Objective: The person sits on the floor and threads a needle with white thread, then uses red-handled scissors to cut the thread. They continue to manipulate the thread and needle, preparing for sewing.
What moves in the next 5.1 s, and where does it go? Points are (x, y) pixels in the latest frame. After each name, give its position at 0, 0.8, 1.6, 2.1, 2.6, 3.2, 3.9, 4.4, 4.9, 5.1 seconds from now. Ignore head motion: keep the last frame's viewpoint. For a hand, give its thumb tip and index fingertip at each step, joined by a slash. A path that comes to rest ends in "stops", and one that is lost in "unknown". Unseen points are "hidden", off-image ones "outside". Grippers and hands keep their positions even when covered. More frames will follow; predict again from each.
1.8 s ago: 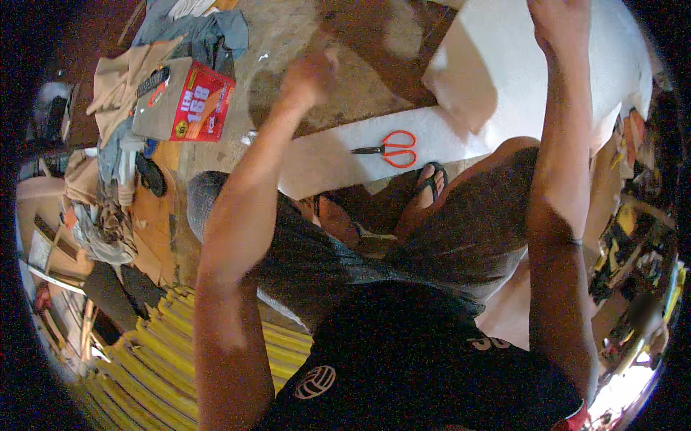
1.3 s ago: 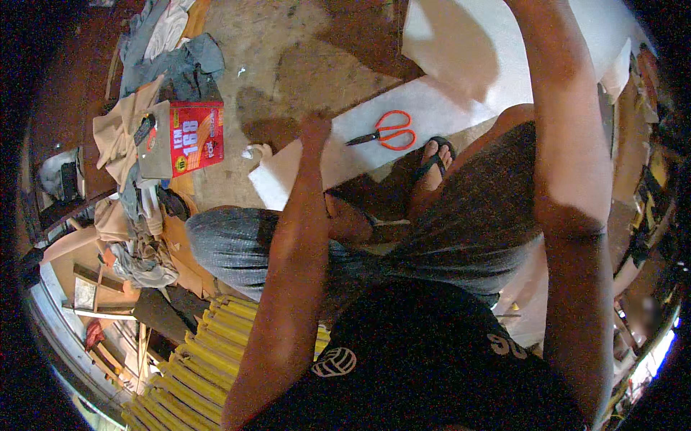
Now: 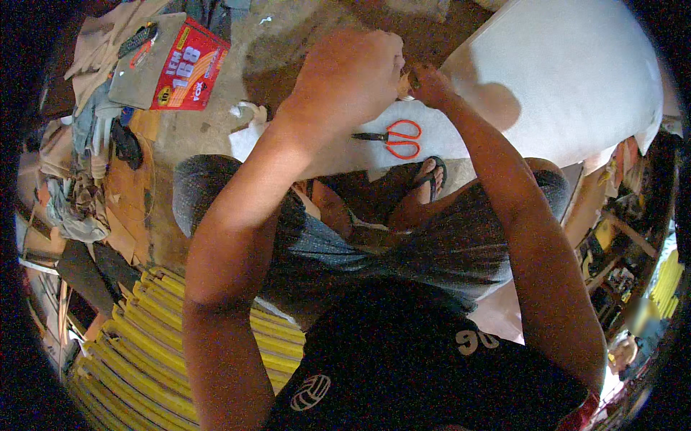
length of white thread: hidden hidden hidden hidden (456, 52) (500, 141) (531, 165) (507, 142) (524, 144) (512, 131)
left hand: (391, 65)/(386, 64) (409, 2)/(406, 2) (446, 55)/(438, 62) (467, 104)/(460, 110) (423, 35)/(419, 29) (465, 75)/(455, 69) (455, 68)/(450, 56) (463, 66)/(458, 56) (492, 72)/(478, 63) (491, 72)/(477, 68)

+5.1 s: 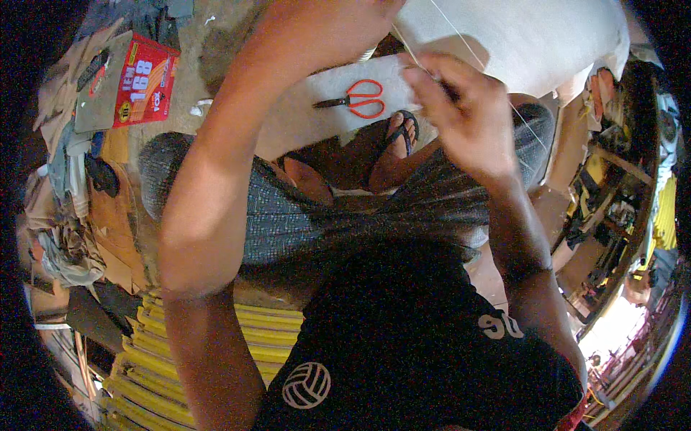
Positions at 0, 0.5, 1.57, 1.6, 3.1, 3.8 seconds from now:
red-handled scissors: (353, 100) (353, 100) (340, 116) (343, 116) (361, 93) (365, 98)
length of white thread: (459, 38) (476, 64) (446, 49) (452, 49) (446, 51) (373, 0)
right hand: (416, 76)/(413, 57) (362, 175)/(357, 170) (339, 121)/(365, 126) (339, 122)/(366, 128) (348, 101)/(365, 104) (395, 17)/(391, 7)

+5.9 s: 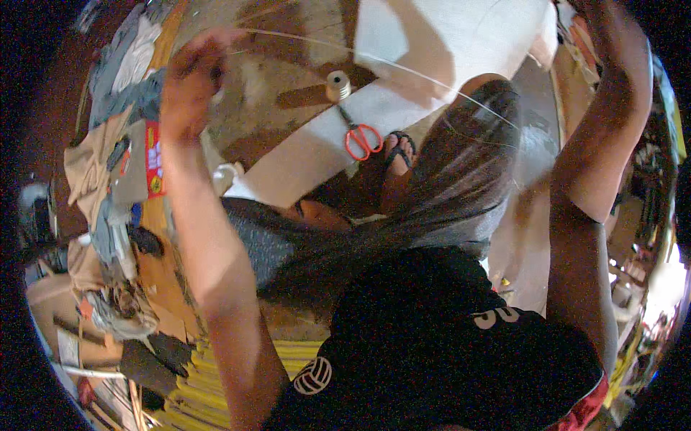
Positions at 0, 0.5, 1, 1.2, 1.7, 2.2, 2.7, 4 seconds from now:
length of white thread: (394, 65) (491, 106) (527, 104) (539, 103) (483, 133) (602, 20) (379, 41) (352, 75)
left hand: (222, 44)/(236, 41) (114, 75)/(115, 65) (60, 201)/(58, 192) (79, 222)/(77, 215) (102, 265)/(100, 261) (118, 134)/(106, 95) (336, 54)/(350, 91) (348, 133)/(344, 126)

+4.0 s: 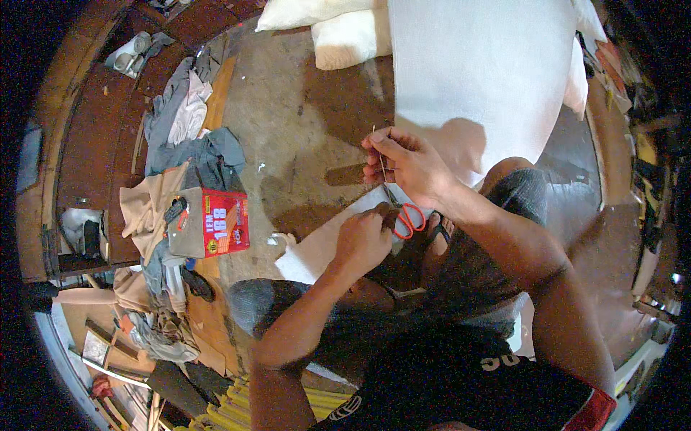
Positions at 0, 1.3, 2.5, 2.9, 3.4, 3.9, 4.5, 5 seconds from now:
length of white thread: (384, 178) (342, 290) (340, 99) (318, 166) (318, 186) (320, 170) (314, 167) (313, 184)
sewing needle: (375, 131) hidden (355, 102) (342, 125) (325, 155) (309, 186) (314, 194) (312, 197)
left hand: (385, 228)/(382, 220) (327, 153)/(334, 153) (323, 101)/(330, 99) (305, 185)/(306, 165) (304, 196)/(308, 183) (281, 182)/(291, 167) (297, 189)/(293, 172) (303, 188)/(310, 184)
right hand: (376, 135)/(369, 146) (370, 207)/(373, 203) (368, 113)/(365, 108) (333, 165)/(334, 157) (334, 194)/(331, 180) (337, 173)/(340, 165) (333, 174)/(333, 164) (331, 193)/(327, 182)

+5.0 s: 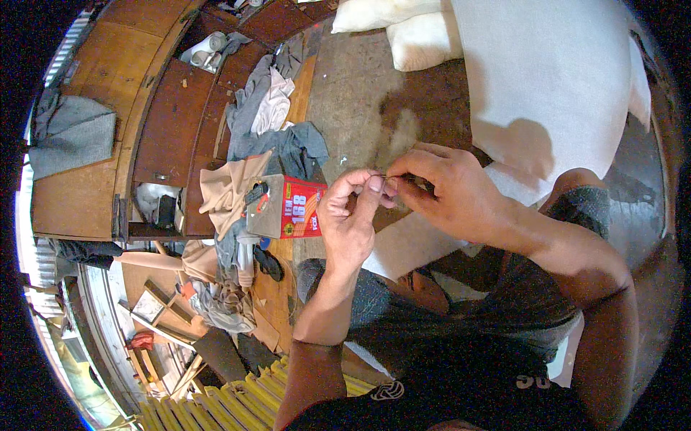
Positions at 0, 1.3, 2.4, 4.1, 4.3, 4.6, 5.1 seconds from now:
sewing needle: (383, 189) (396, 202) (389, 188) hidden (390, 185) stops
right hand: (400, 187)/(398, 176) (392, 173)/(390, 175) stops

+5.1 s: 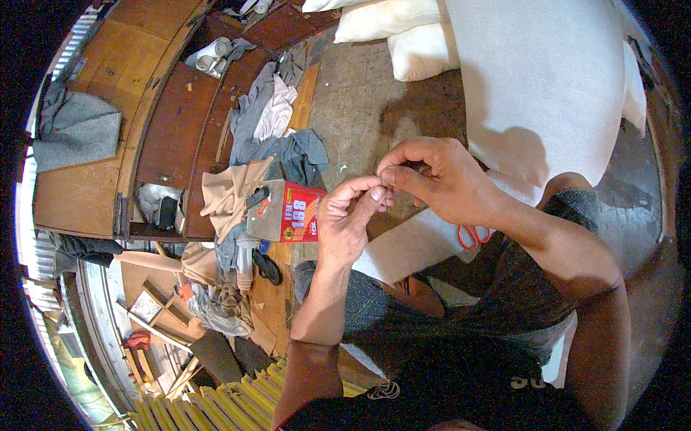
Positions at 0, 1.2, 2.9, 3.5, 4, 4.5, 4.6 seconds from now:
left hand: (378, 191)/(382, 182) (377, 191)/(382, 184) (373, 183)/(374, 184) (375, 182)/(380, 179) (374, 181)/(377, 184) (365, 182)/(370, 181) (362, 183)/(366, 180)

